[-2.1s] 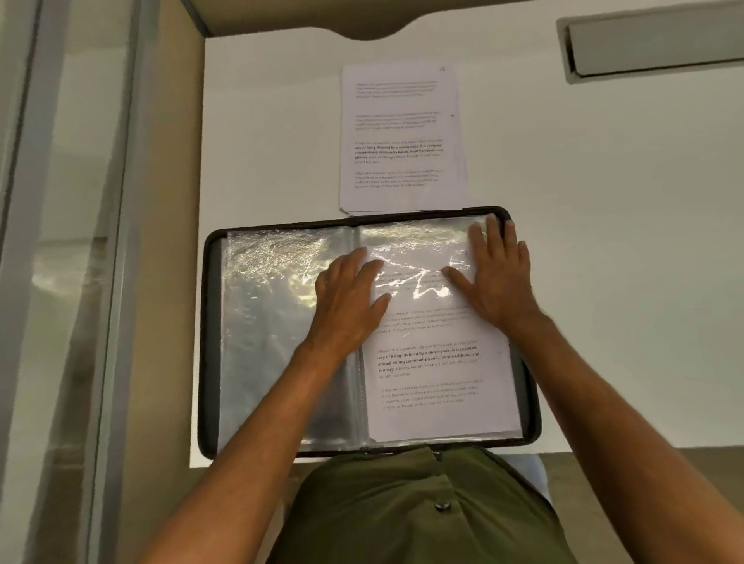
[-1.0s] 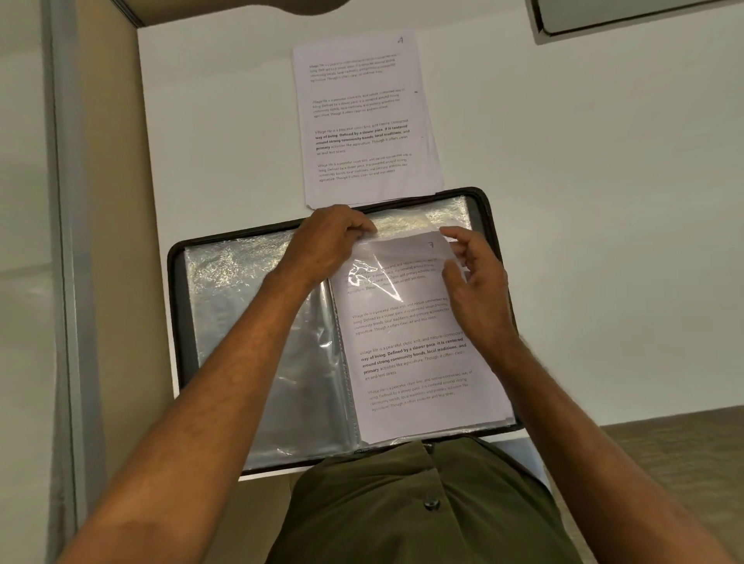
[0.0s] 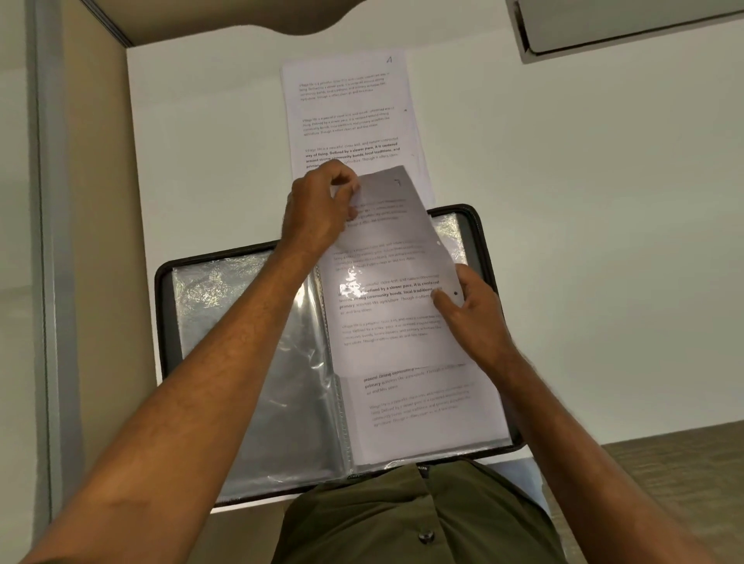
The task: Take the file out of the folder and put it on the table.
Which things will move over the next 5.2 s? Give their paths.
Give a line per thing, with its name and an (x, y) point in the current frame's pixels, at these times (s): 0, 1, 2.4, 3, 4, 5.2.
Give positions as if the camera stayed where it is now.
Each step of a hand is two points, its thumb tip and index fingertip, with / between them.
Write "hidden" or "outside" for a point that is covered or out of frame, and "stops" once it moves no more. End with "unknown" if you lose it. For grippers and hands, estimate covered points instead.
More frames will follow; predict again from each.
printed paper sheet: (389, 273) (372, 231) (357, 139) stops
clear plastic sleeve: (409, 347) (409, 350) (409, 337) (407, 349) (246, 396) (255, 376)
left hand: (351, 183)/(354, 187) (319, 220)/(317, 225) (310, 192)/(319, 179) (320, 349)/(322, 328) (154, 352)/(237, 350) (239, 359)/(188, 331)
right hand: (437, 288)/(436, 271) (436, 286)/(435, 273) (439, 283)/(434, 275) (430, 331)/(420, 336) (266, 440)/(270, 396) (406, 323)/(401, 294)

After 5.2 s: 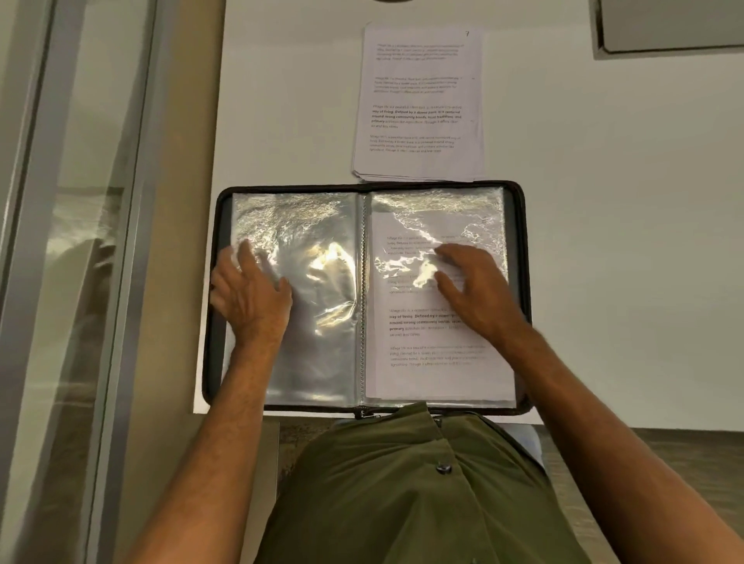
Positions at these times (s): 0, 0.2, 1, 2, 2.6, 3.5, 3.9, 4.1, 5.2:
printed paper sheet: (439, 305) (439, 305) (439, 305) (437, 299) (440, 249) (436, 188) (433, 174) (430, 140) (425, 100)
left hand: (281, 282)/(243, 246) (342, 280)/(329, 242) (399, 214)/(404, 186) (417, 214)/(421, 203) (416, 159)/(414, 163) (385, 167)/(380, 142) (377, 158)/(379, 154) (374, 131)/(375, 128) (372, 160)/(380, 152)
right hand: (439, 277)/(439, 251) (462, 258)/(474, 228) (477, 235)/(472, 220) (489, 235)/(484, 220) (482, 242)/(486, 225) (488, 251)/(483, 242) stops

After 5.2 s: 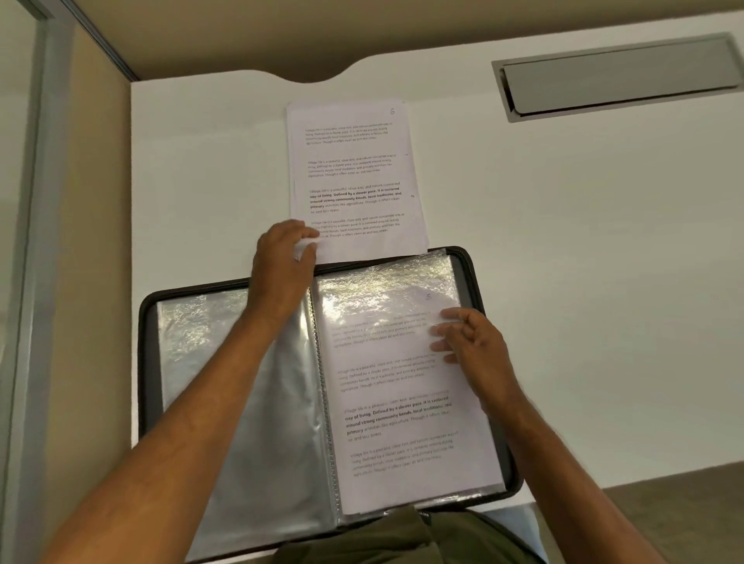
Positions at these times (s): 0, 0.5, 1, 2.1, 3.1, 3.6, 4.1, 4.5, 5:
printed paper sheet: (407, 395) (407, 395) (407, 395) (407, 395) (407, 395) (407, 395) (403, 398) (400, 398) (394, 316)
clear plastic sleeve: (405, 381) (403, 386) (287, 424) (247, 411) (243, 407) stops
left hand: (311, 248)/(318, 237) (318, 362)/(318, 345) (214, 376)/(269, 371) (209, 408)/(197, 404) (361, 358)/(344, 310) (349, 292)/(359, 290) (341, 295)/(361, 298) (375, 306)/(382, 299) (361, 224)/(362, 230)
right hand: (446, 327)/(441, 316) (424, 352)/(400, 363) (295, 409)/(269, 396) (298, 460)/(287, 408) (422, 316)/(443, 278) (429, 323)/(426, 292) (454, 339)/(444, 317) (455, 342)/(440, 330) (449, 342)/(451, 317)

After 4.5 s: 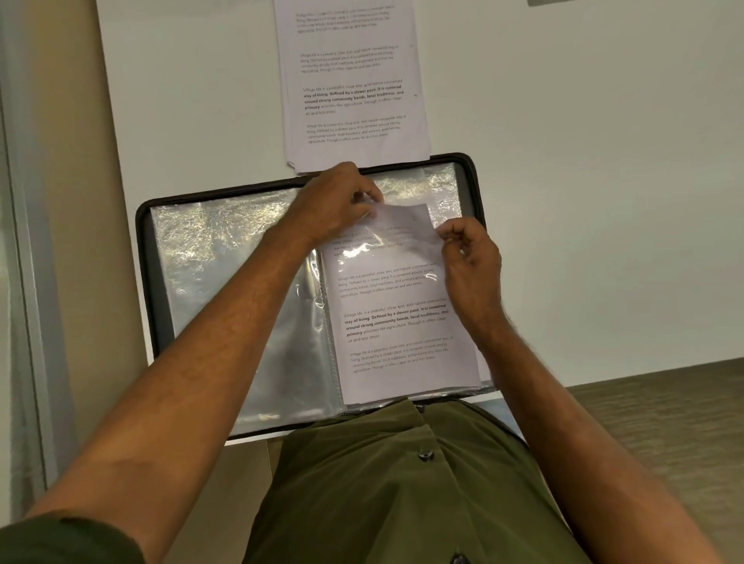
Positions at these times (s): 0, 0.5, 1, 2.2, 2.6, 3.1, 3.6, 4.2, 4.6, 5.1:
printed paper sheet: (398, 300) (393, 218) (381, 135) (356, 63) (355, 74) stops
clear plastic sleeve: (398, 297) (404, 291) (403, 296) (402, 288) (402, 288) (404, 289) (355, 308) (283, 334) (250, 320) (255, 310)
left hand: (374, 212)/(381, 206) (359, 119)/(361, 125) (333, 73)/(334, 54) (304, 86)/(301, 89) (297, 95)/(290, 80) (328, 253)/(331, 243) (301, 277)/(310, 275) (246, 308)/(265, 313) (194, 299)/(202, 303) (177, 284)/(183, 291)
right hand: (454, 247)/(439, 234) (448, 247)/(450, 221) (454, 237)/(450, 223) (451, 235)/(444, 229) (449, 235)/(445, 227) (439, 260)/(428, 265) (355, 292)/(334, 294) (270, 359)/(255, 335) (309, 326)/(296, 306) (369, 286)/(362, 259)

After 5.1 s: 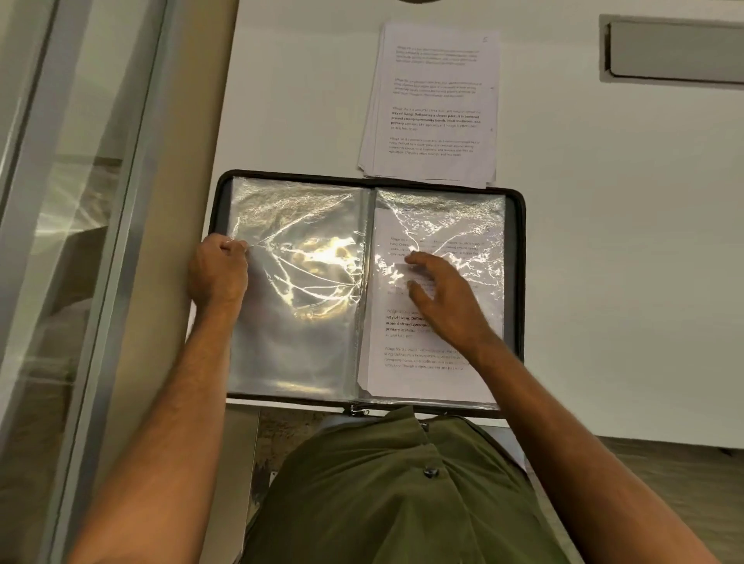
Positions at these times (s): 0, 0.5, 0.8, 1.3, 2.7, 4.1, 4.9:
printed paper sheet: (436, 302) (436, 302) (436, 302) (436, 302) (442, 278) (442, 170) (441, 93)
left hand: (239, 244)/(241, 252) (336, 264)/(335, 238) (380, 251)/(383, 220) (398, 202)/(406, 199) (435, 186)/(433, 191) (393, 163)/(390, 166) (388, 94)/(388, 85)
right hand: (409, 285)/(407, 260) (462, 254)/(489, 222) (469, 245)/(497, 216) (478, 246)/(482, 219) (492, 258)/(494, 243) (490, 267)/(486, 254) (494, 262)/(489, 253)

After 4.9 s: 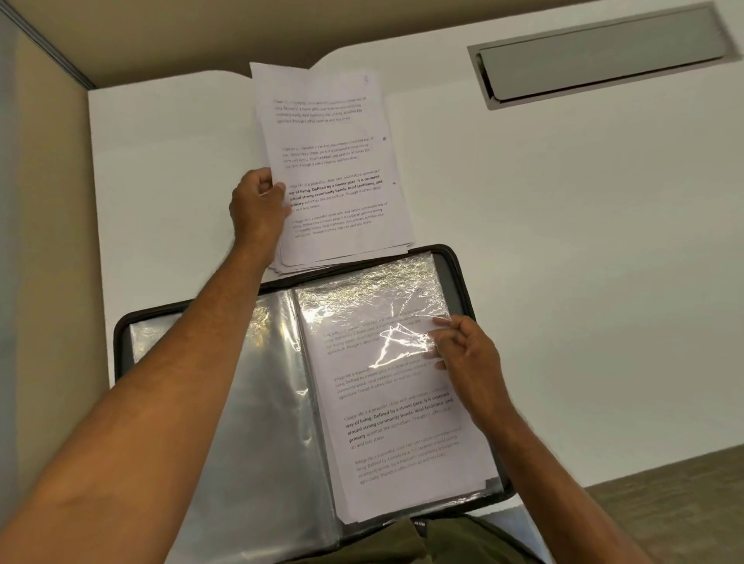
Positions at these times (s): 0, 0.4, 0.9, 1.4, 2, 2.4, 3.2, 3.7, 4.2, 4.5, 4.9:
clear plastic sleeve: (393, 384) (395, 385) (393, 395) (311, 464) (222, 454) (231, 442) (235, 428) stops
left hand: (277, 187)/(275, 176) (289, 253)/(297, 239) (306, 378)/(311, 361) (267, 397)/(285, 391) (104, 463)/(208, 440) (179, 461)/(186, 472) (225, 442)/(184, 419) (344, 389)/(335, 350) (337, 332)/(325, 291) (329, 299)/(337, 299) (301, 293)/(332, 295)
right hand: (442, 333)/(435, 323) (439, 338)/(434, 326) (424, 366)/(411, 366) (309, 440)/(292, 429) (230, 524)/(219, 468) (261, 522)/(244, 462) (388, 392)/(383, 350) (417, 337)/(437, 288) (421, 315)/(422, 284) (429, 312)/(422, 285) (444, 328)/(438, 304)

